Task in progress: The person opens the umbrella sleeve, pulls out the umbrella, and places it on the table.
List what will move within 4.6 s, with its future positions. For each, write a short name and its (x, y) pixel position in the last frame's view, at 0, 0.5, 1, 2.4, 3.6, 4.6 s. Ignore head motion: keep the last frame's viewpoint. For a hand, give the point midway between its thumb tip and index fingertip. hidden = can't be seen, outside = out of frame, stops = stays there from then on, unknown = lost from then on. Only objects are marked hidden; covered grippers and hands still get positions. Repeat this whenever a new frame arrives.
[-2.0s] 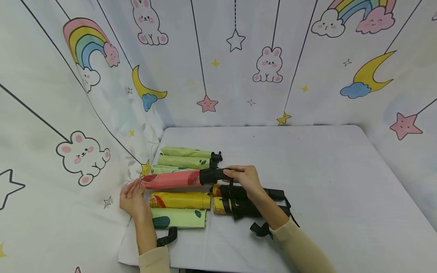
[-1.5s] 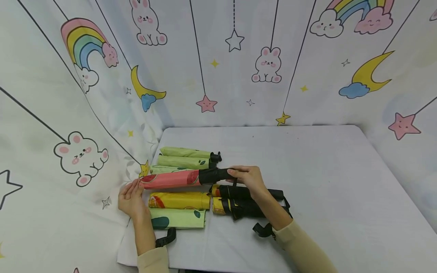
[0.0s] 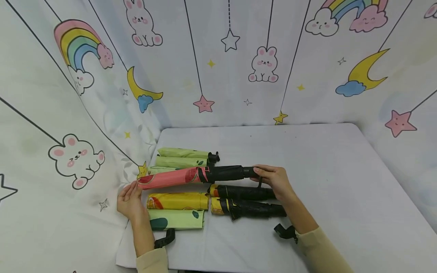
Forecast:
black and pink folded umbrella: (223, 173) (232, 172) (238, 173) (246, 184) (248, 189) (248, 195)
black and yellow folded umbrella: (249, 209) (249, 209) (249, 209) (249, 209) (249, 214) (248, 231)
black and yellow folded umbrella: (246, 193) (246, 193) (246, 193) (245, 196) (246, 201) (248, 210)
right hand: (256, 169) (264, 169) (272, 170) (281, 183) (282, 192) (282, 196)

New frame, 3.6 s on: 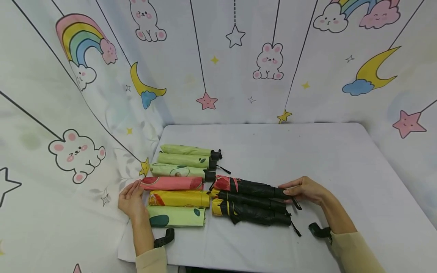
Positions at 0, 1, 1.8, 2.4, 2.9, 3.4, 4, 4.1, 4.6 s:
black and pink folded umbrella: (251, 189) (250, 195) (250, 194) (229, 193) stops
black and yellow folded umbrella: (251, 213) (249, 230) stops
black and yellow folded umbrella: (249, 201) (250, 210) (245, 207) stops
left hand: (137, 185) (139, 179) (151, 166) stops
right hand: (285, 192) (285, 196) (279, 196) (254, 176) (227, 173) (212, 174) (212, 177) (213, 177) (215, 180)

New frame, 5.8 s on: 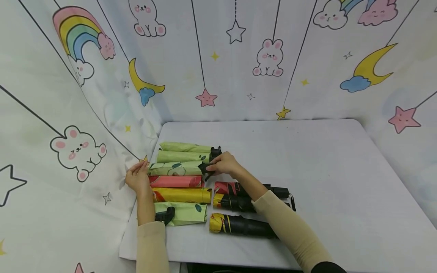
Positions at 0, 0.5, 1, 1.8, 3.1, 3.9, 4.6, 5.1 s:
black and green folded umbrella: (206, 169) (207, 166) (207, 165) (208, 164) (212, 165) (214, 166) (219, 166) (227, 166)
right hand: (208, 167) (210, 162) (213, 163) (219, 161) (233, 162) (242, 163) (249, 164) (258, 164)

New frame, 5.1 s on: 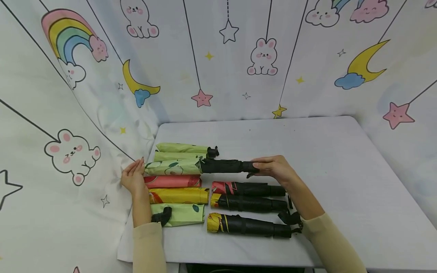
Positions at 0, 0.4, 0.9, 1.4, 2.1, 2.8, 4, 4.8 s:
black and green folded umbrella: (223, 166) (231, 167) (239, 171) (240, 176) (237, 173) stops
left hand: (139, 163) (139, 163) (140, 164) (140, 165) (140, 163) (147, 153) (153, 152) (155, 153)
right hand: (254, 164) (263, 165) (271, 169) (273, 174) (265, 168) (236, 160) (213, 169) (212, 168)

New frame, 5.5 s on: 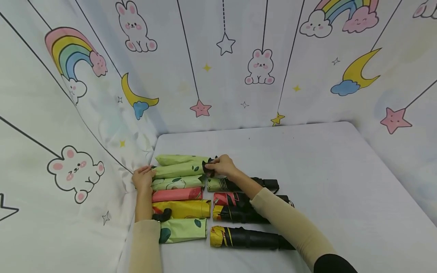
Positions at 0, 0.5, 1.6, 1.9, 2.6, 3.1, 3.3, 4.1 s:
right hand: (208, 165) (206, 162) (213, 160) (216, 160) (219, 160) (221, 160) (223, 160) (229, 160)

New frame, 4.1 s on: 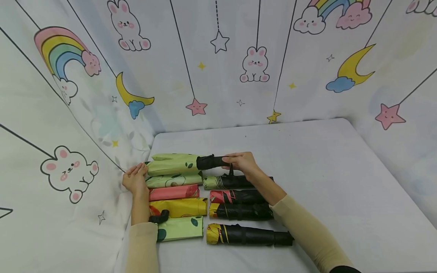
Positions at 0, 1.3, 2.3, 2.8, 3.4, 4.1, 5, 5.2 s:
black and pink folded umbrella: (206, 162) (211, 162) (217, 162) (224, 162) (231, 165) (237, 167) stops
left hand: (141, 166) (142, 166) (141, 167) (140, 167) (139, 167) (139, 167) (141, 155) (143, 153)
right hand: (224, 158) (236, 158) (243, 158) (250, 158) (262, 160) (268, 163) (253, 159) (242, 158)

